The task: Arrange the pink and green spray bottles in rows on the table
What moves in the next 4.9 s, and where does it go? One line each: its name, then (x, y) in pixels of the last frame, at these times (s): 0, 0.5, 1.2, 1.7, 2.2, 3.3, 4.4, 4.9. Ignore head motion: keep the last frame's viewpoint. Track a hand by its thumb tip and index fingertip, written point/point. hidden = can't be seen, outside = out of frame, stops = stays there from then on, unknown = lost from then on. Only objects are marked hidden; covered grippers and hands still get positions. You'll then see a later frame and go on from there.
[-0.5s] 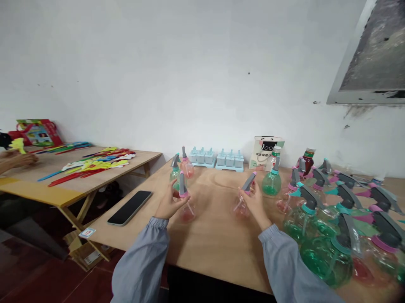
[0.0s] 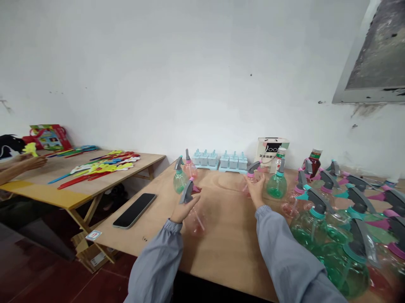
pink spray bottle: (194, 215) (212, 225) (224, 215) (250, 206) (254, 201) (254, 199) (255, 191) (255, 191)
green spray bottle: (180, 179) (180, 179) (180, 179) (180, 176) (192, 214) (214, 234) (250, 219) (250, 216)
pink spray bottle: (190, 169) (190, 169) (190, 169) (190, 169) (190, 169) (190, 169) (190, 168) (205, 179)
left hand: (201, 194)/(198, 191) (209, 190)/(210, 195) (223, 191)/(220, 195) (189, 170)/(176, 169) (197, 183)/(195, 179) (209, 184)/(214, 194) (193, 162)/(185, 160) (209, 167)/(207, 163)
right hand: (244, 176)/(262, 172) (243, 186)/(260, 183) (241, 207)/(248, 191) (242, 214)/(251, 198) (246, 208)/(257, 195) (248, 206)/(260, 193) (246, 224)/(247, 207) (246, 226)/(248, 208)

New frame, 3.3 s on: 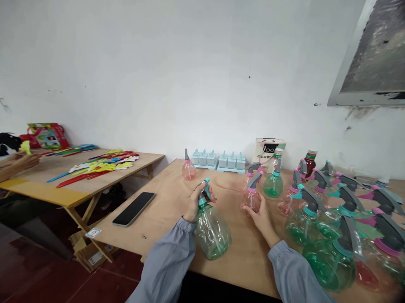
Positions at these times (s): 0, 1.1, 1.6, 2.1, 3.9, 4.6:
green spray bottle: (211, 229) (246, 218) (246, 217) (247, 218) (248, 219) (238, 222)
pink spray bottle: (189, 168) (189, 167) (203, 178) (215, 199) (187, 170) (191, 161)
left hand: (207, 183)/(212, 192) (192, 162)/(185, 159) (208, 166)/(205, 163) (208, 174)/(209, 182) (190, 172)/(185, 170) (242, 250)/(243, 191)
right hand: (245, 204)/(257, 192) (243, 222)/(244, 206) (243, 225)/(245, 207) (243, 222)/(244, 208) (243, 231)/(251, 211) (231, 247)/(235, 217)

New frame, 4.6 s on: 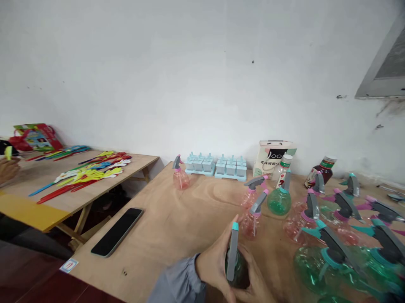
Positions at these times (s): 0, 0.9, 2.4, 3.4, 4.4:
pink spray bottle: (251, 194) (251, 194) (251, 194) (254, 206) (253, 243)
pink spray bottle: (252, 221) (253, 222) (249, 229) (209, 249) (212, 254)
green spray bottle: (235, 265) (223, 267) (165, 193) stops
left hand: outside/(242, 221) (223, 213)/(225, 216) (164, 197)/(147, 182) (212, 212)/(213, 211) (212, 217)/(214, 219)
right hand: (227, 289)/(232, 246) (244, 229)/(260, 215) (240, 239)/(253, 221) (244, 212)/(262, 202) (246, 250)/(260, 232)

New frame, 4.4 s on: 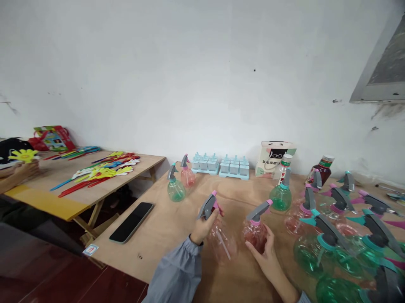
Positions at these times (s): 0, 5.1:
green spray bottle: (348, 291) (227, 226)
pink spray bottle: (255, 232) (147, 232)
pink spray bottle: (220, 234) (165, 203)
left hand: (219, 206)/(220, 209) (227, 202)/(226, 194)
right hand: (249, 240)/(262, 225) (305, 253)/(325, 242)

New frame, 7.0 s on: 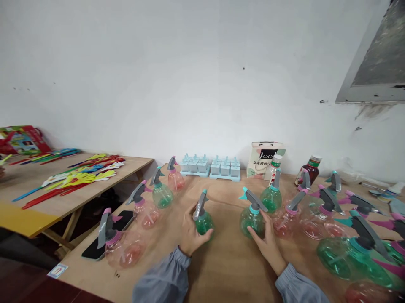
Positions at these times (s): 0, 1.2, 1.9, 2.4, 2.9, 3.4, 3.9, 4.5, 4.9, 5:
green spray bottle: (202, 219) (192, 179) stops
green spray bottle: (252, 220) (233, 221) (222, 224) (224, 237) (224, 241) (220, 236) (184, 217) (180, 193) stops
pink spray bottle: (287, 220) (287, 220) (263, 224) (258, 224) (258, 226) (258, 225) (258, 226) (257, 227) (248, 229) (240, 231)
left hand: (210, 223)/(200, 204) (235, 213)/(225, 192) (225, 208)/(219, 193) (220, 203)/(222, 207) (223, 206)/(223, 210) (216, 200)/(219, 210) (191, 197)/(190, 193) (188, 191)/(173, 188) (218, 215)/(204, 193) (241, 241)/(227, 199)
right hand: (251, 225)/(259, 211) (273, 231)/(293, 224) (258, 229)/(271, 216) (253, 229)/(264, 215) (253, 229)/(264, 216) (253, 229)/(264, 215) (253, 231)/(264, 216) (251, 233)/(262, 215) (243, 238)/(252, 218) (235, 244)/(243, 222)

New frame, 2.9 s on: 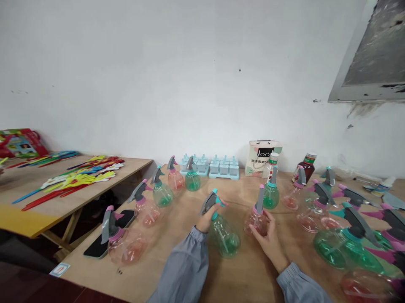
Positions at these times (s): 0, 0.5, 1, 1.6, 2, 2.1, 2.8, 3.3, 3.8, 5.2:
green spray bottle: (270, 194) (270, 194) (270, 194) (270, 194) (270, 194) (270, 194) (268, 193) (268, 193) (269, 193) (244, 216)
green spray bottle: (223, 232) (220, 228) (184, 213) (180, 191) stops
pink spray bottle: (256, 221) (257, 220) (256, 221) (255, 222) (247, 224) (239, 226) (217, 237) (218, 243) (217, 246) (168, 208)
left hand: (222, 201)/(223, 206) (215, 196)/(218, 205) (191, 195)/(190, 191) (188, 190)/(173, 187) (218, 211)/(204, 190) (240, 234)/(226, 195) (212, 200)/(216, 200) (216, 202)/(220, 203) (216, 203)/(220, 206) (232, 219)/(217, 191)
right hand: (252, 224)/(262, 211) (252, 224)/(262, 210) (252, 225)/(262, 211) (249, 228)/(261, 211) (242, 232)/(251, 214) (235, 239)/(242, 217) (262, 199)/(282, 191) (261, 200)/(281, 191) (261, 200)/(280, 191) (239, 227)/(249, 209)

